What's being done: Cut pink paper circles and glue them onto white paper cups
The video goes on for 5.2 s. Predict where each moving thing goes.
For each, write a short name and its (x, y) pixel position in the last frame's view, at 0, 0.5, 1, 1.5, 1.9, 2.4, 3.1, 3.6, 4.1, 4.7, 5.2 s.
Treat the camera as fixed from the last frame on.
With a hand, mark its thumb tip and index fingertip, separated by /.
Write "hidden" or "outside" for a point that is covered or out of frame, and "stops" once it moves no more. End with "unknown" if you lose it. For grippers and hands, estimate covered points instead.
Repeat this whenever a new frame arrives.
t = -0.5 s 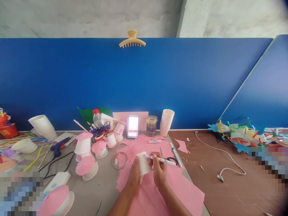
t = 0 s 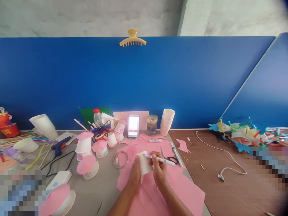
right hand: (154, 154)/(149, 157) (153, 154)/(149, 157) (154, 154)/(150, 158) (156, 151)/(152, 155) (157, 151)/(153, 154) (157, 151)/(153, 155) (155, 153)/(151, 156) (156, 151)/(152, 155) (156, 152)/(152, 154) (160, 150)/(156, 148) (150, 155)/(150, 150)

